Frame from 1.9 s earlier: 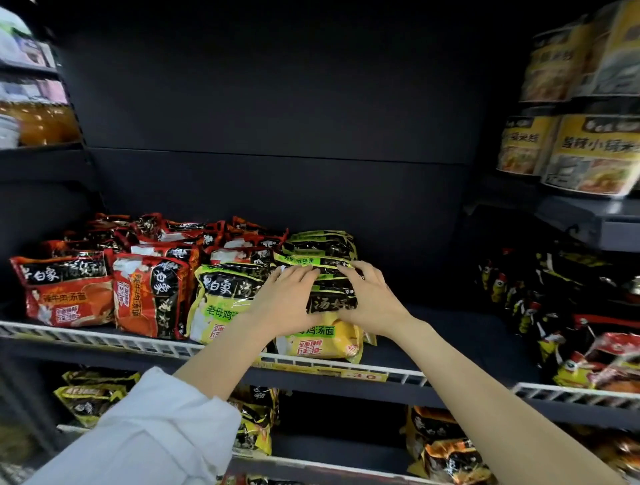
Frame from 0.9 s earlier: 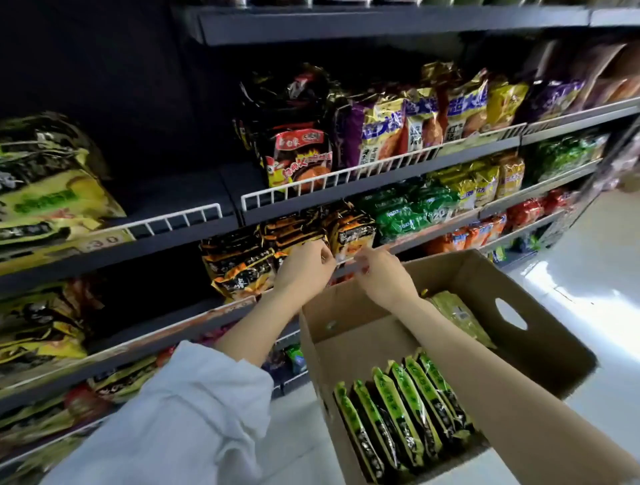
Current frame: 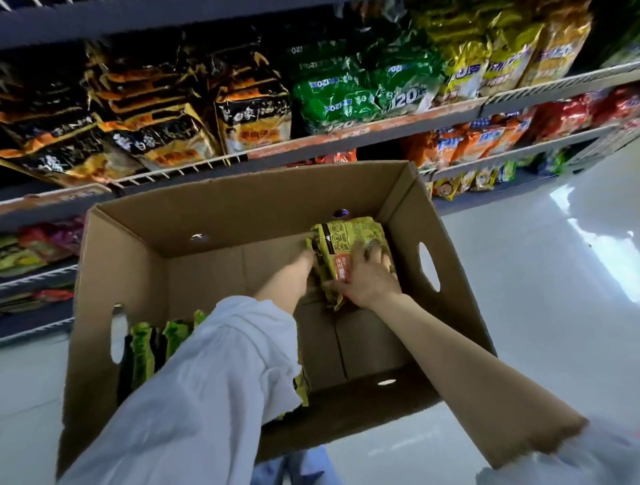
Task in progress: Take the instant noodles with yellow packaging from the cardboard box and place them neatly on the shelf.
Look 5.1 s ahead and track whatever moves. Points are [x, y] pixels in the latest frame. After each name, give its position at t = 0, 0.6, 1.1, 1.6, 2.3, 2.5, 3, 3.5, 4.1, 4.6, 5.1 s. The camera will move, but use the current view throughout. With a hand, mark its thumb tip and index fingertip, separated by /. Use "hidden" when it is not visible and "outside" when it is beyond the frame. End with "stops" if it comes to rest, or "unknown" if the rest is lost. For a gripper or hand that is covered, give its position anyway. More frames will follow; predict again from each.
pair of yellow noodle packets: [350, 258] [350, 240] [245, 180] outside outside outside outside outside outside stops
pair of yellow noodle packets: [300, 385] [300, 385] [300, 385] [300, 385] [300, 385] [300, 385] [300, 385] [300, 385] [300, 385] [289, 361] [289, 345]
left hand: [317, 246]/[323, 262] [339, 236]/[347, 243] [114, 164]/[111, 146] unknown
right hand: [327, 281]/[358, 236] [335, 276]/[367, 227] [170, 193]/[198, 135] unknown

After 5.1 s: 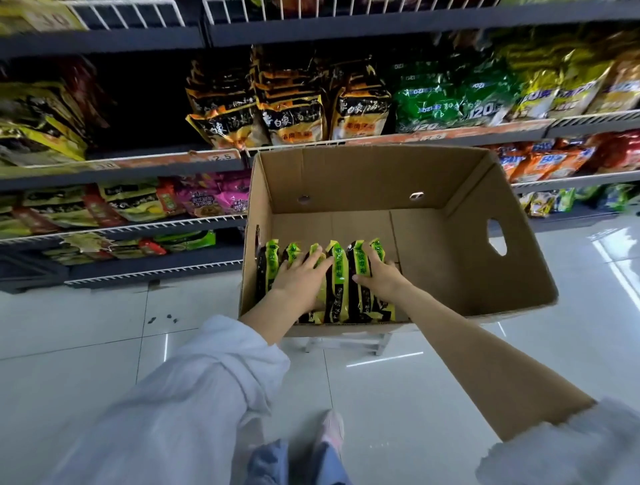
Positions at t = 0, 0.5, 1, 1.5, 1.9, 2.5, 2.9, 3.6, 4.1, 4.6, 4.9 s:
pair of yellow noodle packets: [371, 284] [374, 234] [237, 26] outside outside outside outside outside stops
pair of yellow noodle packets: [329, 286] [329, 286] [329, 286] [329, 286] [329, 286] [329, 286] [329, 286] [329, 286] [328, 287] [346, 272] [317, 167]
left hand: [322, 303]/[332, 250] [336, 253]/[325, 222] outside outside outside outside outside [222, 139]/[232, 146] [288, 276]/[294, 233] [300, 267]/[293, 232] [297, 159]/[277, 147]
right hand: [355, 274]/[365, 239] [369, 238]/[383, 181] outside outside outside outside outside [266, 161]/[268, 156] [302, 272]/[329, 235] [328, 256]/[348, 221] [301, 146]/[332, 79]

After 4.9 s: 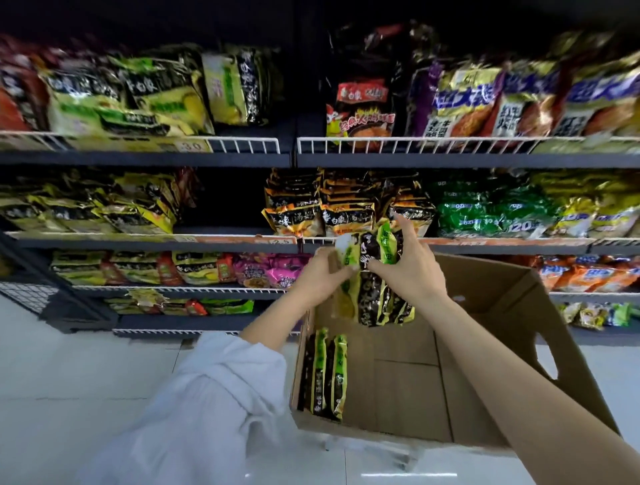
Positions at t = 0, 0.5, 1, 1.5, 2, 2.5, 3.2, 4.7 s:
pair of yellow noodle packets: [376, 275] [208, 123] [207, 70] [229, 99] stops
pair of yellow noodle packets: [327, 375] [327, 375] [327, 375] [327, 375] [327, 375] [327, 375] [324, 380] [249, 118]
left hand: [359, 266]/[341, 252] [218, 116]/[200, 105] [211, 83]/[190, 5] [225, 109]/[234, 57] [200, 92]/[213, 78] [260, 240]/[269, 236] [308, 320]/[313, 273] [220, 67]/[231, 79]
right hand: [366, 258]/[395, 210] [216, 111]/[260, 69] [212, 65]/[247, 27] [236, 100]/[270, 58] [229, 100]/[233, 84] [303, 265]/[307, 259] [310, 356]/[340, 329] [232, 68]/[298, 73]

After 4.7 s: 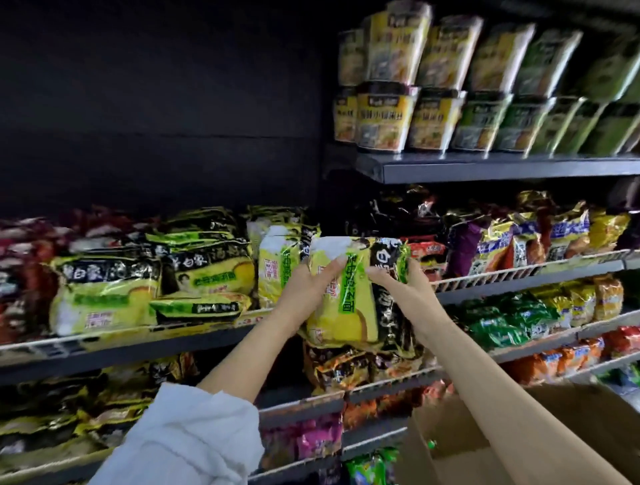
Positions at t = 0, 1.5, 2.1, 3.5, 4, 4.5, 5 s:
pair of yellow noodle packets: [283, 262] [283, 262] [283, 262] [290, 270] [294, 270] [297, 267] [298, 265]
pair of yellow noodle packets: [358, 295] [221, 278] [216, 285] [234, 297] stops
left hand: [347, 257]/[325, 257] [183, 221]/[197, 241] [173, 222]/[198, 230] [242, 226]/[247, 211] [277, 254]/[268, 221] [280, 262]/[274, 222] [282, 255]/[275, 217]
right hand: [369, 261]/[403, 250] [192, 275]/[182, 233] [191, 286]/[212, 237] [282, 242]/[311, 217] [282, 254]/[324, 213] [280, 254]/[314, 212] [286, 259]/[320, 218]

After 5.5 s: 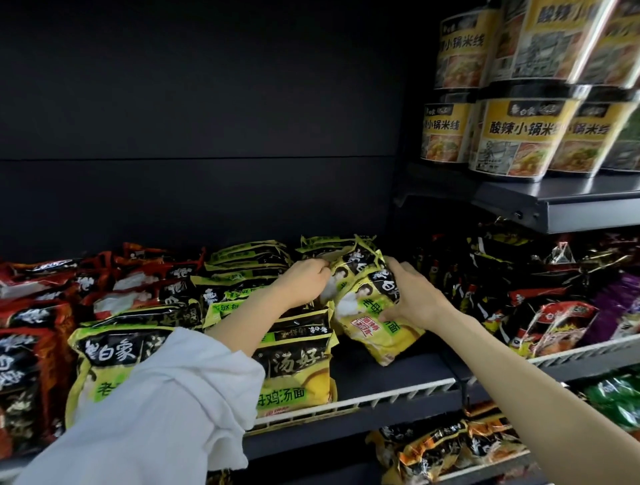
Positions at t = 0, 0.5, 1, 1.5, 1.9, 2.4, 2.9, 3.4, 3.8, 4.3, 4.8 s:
pair of yellow noodle packets: [344, 261] [344, 261] [344, 261] [350, 260] [352, 260] [352, 258] [353, 257] [349, 249] [357, 259] [345, 257] [341, 255]
pair of yellow noodle packets: [372, 305] [385, 305] [368, 322] [371, 318] [372, 319] [371, 321] [373, 323] stops
left hand: [325, 264]/[329, 272] [328, 288]/[328, 301] [321, 256]/[326, 266] [343, 265]/[341, 250] [334, 262]/[336, 258] [340, 257]/[340, 251] [338, 249]/[332, 244] [328, 239]/[331, 237] [341, 239]/[332, 216] [319, 249]/[316, 245] [325, 238]/[324, 224]
right hand: [375, 323]/[381, 255] [399, 317]/[375, 254] [352, 336]/[346, 266] [362, 278]/[377, 271] [361, 277]/[375, 244] [361, 278]/[364, 249] [360, 278]/[355, 261] [362, 279]/[374, 240] [362, 278]/[368, 257] [359, 277]/[368, 254] [346, 258]/[354, 240]

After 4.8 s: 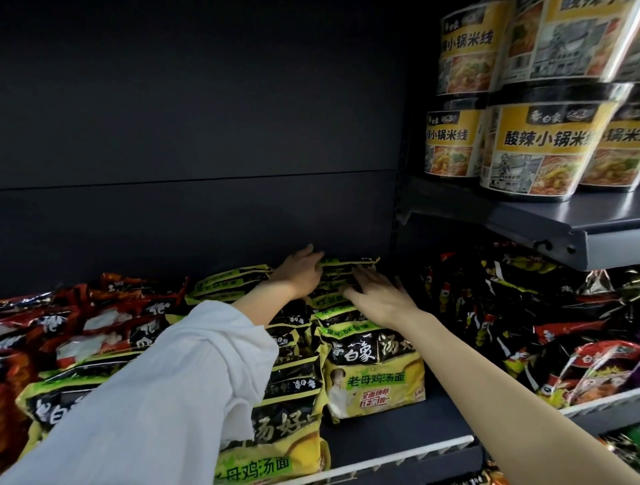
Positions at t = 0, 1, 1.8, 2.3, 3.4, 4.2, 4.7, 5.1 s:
pair of yellow noodle packets: [280, 422] [280, 422] [280, 422] [258, 427] stops
left hand: [320, 263]/[320, 246] [345, 341]/[332, 286] [318, 309]/[319, 296] [233, 426]/[240, 343] [213, 330]/[215, 306] [210, 303]/[214, 291] [212, 295]/[223, 284] [211, 323]/[223, 300]
right hand: [342, 287]/[352, 265] [363, 372]/[358, 293] [365, 335]/[346, 283] [239, 453]/[256, 335] [223, 331]/[245, 302] [229, 325]/[255, 298] [226, 322]/[247, 294] [228, 349]/[247, 319]

